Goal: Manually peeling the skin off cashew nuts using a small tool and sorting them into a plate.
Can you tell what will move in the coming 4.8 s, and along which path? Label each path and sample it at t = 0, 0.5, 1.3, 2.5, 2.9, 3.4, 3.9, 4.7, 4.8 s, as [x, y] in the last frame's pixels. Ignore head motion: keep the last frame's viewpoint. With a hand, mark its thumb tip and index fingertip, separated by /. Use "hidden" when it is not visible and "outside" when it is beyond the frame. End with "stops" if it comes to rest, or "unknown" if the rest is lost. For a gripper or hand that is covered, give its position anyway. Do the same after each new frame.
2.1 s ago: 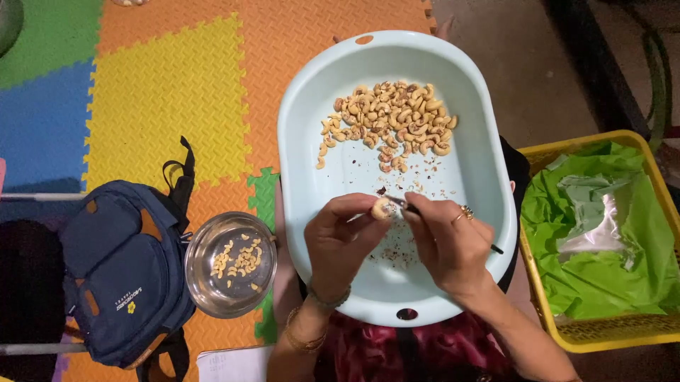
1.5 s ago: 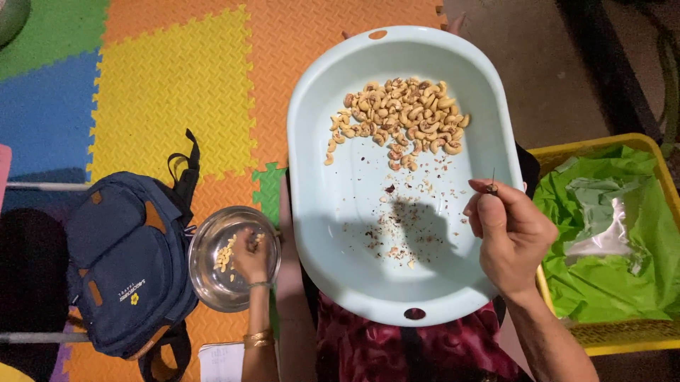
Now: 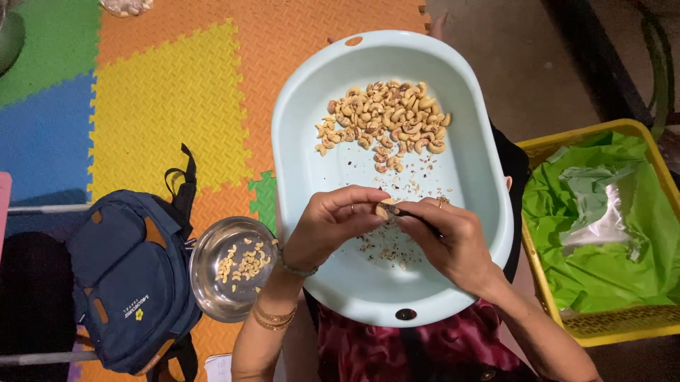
small black-handled peeling knife: [412, 218] [411, 212] [424, 207] [405, 213] [404, 218] [403, 221] [403, 221] [404, 213] [404, 211]
left hand: [377, 225]/[385, 199] [372, 216]/[381, 194] [391, 220]/[392, 191] [384, 223]/[387, 191] [383, 222]/[384, 194] [386, 225]/[386, 200] [390, 228]/[390, 204] [393, 222]/[389, 196] [392, 221]/[388, 195]
right hand: [403, 216]/[389, 209] [398, 212]/[386, 199] [399, 206]/[399, 201] [411, 216]/[400, 214] [409, 223]/[395, 215] [412, 224]/[395, 217] [408, 226]/[397, 220] [407, 217]/[404, 209] [408, 216]/[405, 207]

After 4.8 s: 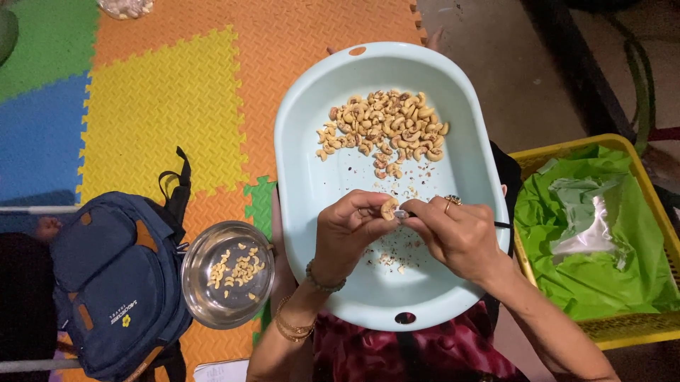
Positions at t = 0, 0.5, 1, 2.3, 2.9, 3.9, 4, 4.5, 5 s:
small black-handled peeling knife: [406, 214] [411, 203] [424, 210] [398, 211] [401, 211] [423, 220] [425, 219] [420, 198] [454, 222]
cashew nut: [389, 208] [378, 203] [387, 208] [381, 204] [374, 207] [392, 215] [392, 214] [394, 213] [270, 200]
left hand: [394, 223]/[391, 199] [381, 218]/[381, 193] [386, 219]/[388, 198] [381, 221]/[370, 204] [373, 223]/[362, 207] [379, 213]/[384, 202] [385, 217]/[389, 204] [387, 222]/[392, 205] [270, 207]/[266, 197]
right hand: [410, 219]/[406, 210] [418, 204]/[402, 202] [402, 210]/[399, 205] [396, 214]/[387, 205] [402, 218]/[393, 212] [393, 223]/[401, 209] [400, 215]/[402, 212] [409, 203]/[409, 220] [455, 175]/[437, 178]

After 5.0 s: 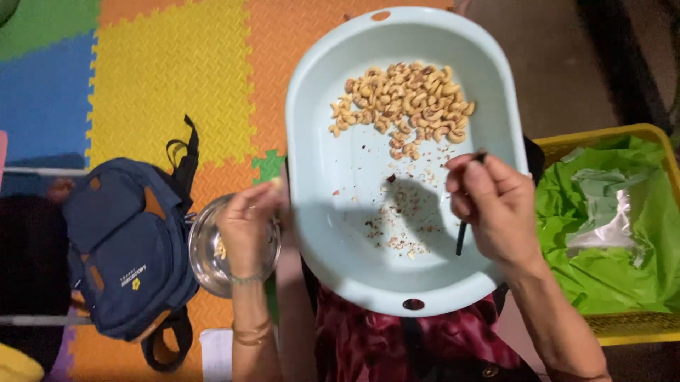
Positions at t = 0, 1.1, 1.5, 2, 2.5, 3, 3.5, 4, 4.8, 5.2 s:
small black-handled peeling knife: [467, 212] [478, 207] [428, 189] [438, 197] [457, 190] [448, 189] [417, 210] [412, 209] [410, 200] [406, 204]
cashew nut: [334, 129] [377, 172] [392, 187] [407, 197] [419, 196] [419, 195] [402, 195] [399, 194] stops
left hand: [276, 191]/[272, 181] [330, 143]/[337, 137] [392, 179]/[399, 174] [404, 214]/[410, 182] [411, 210]/[420, 182] [415, 209]/[423, 184] [396, 207]/[406, 182] [394, 209]/[400, 183] stops
right hand: [471, 163]/[452, 165] [480, 171]/[460, 172] [405, 193]/[401, 180] [408, 201]/[410, 188] [426, 195]/[426, 188] [440, 195]/[432, 185] [422, 214]/[407, 201] [417, 214]/[401, 206] [411, 201]/[397, 199] [412, 210]/[396, 202]

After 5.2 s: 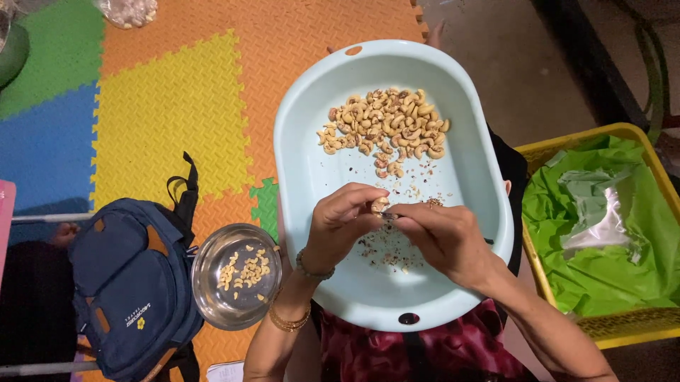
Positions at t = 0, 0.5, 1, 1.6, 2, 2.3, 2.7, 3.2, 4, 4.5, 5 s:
right hand: [399, 222]/[383, 215] [400, 220]/[391, 215] [393, 212]/[381, 208] [398, 222]/[383, 215] [399, 225]/[381, 224] [398, 222]/[389, 217] [399, 219]/[394, 214] [396, 219]/[395, 212] [406, 217]/[391, 225] [396, 223]/[386, 224] [410, 217]/[399, 213]

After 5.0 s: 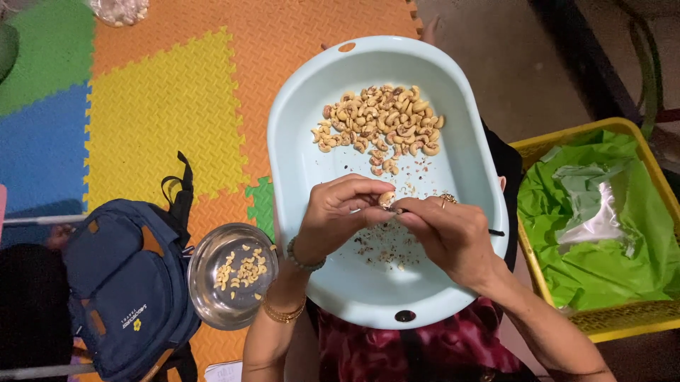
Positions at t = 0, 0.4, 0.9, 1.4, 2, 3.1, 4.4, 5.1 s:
small black-handled peeling knife: [398, 210] [396, 210] [396, 210] [394, 208] [393, 207] [419, 210] [394, 195] [394, 193]
cashew nut: [386, 198] [385, 199] [382, 198] [380, 197] [380, 197] [378, 193] [376, 185] [376, 181]
left hand: [388, 215]/[387, 188] [388, 216]/[387, 190] [385, 216]/[386, 189] [384, 214]/[384, 187] [386, 214]/[385, 187] [387, 207]/[383, 182] [366, 194]/[362, 180] [368, 192]/[367, 179]
right hand: [404, 215]/[394, 211] [401, 214]/[388, 210] [404, 215]/[391, 207] [401, 212]/[394, 207] [400, 212]/[391, 208] [385, 214]/[387, 197] [402, 200]/[386, 197] [400, 196]/[384, 195]

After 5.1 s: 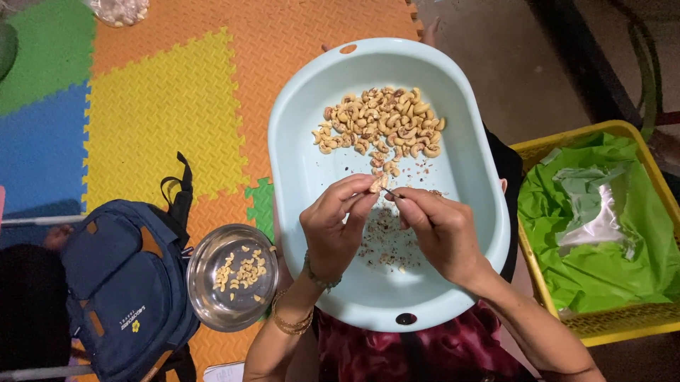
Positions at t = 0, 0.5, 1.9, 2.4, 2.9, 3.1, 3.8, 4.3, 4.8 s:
small black-handled peeling knife: [396, 195] [394, 200] [399, 194] [401, 198] [402, 195] [418, 201] [396, 202] stops
cashew nut: [378, 184] [374, 181] [372, 183] [376, 187] [377, 190] [384, 197] [379, 192] [375, 190] [374, 190]
left hand: [370, 194]/[369, 181] [369, 193]/[366, 178] [366, 194]/[359, 184] [373, 199]/[367, 192] [373, 201]/[365, 194] [373, 205]/[372, 194] [375, 208]/[370, 196] [370, 205]/[367, 194] [370, 205]/[366, 194]
right hand: [402, 198]/[387, 197] [408, 204]/[384, 214] [408, 198]/[392, 198] [405, 202]/[394, 196] [406, 199]/[395, 194] [401, 202]/[396, 184] [398, 209]/[390, 194] stops

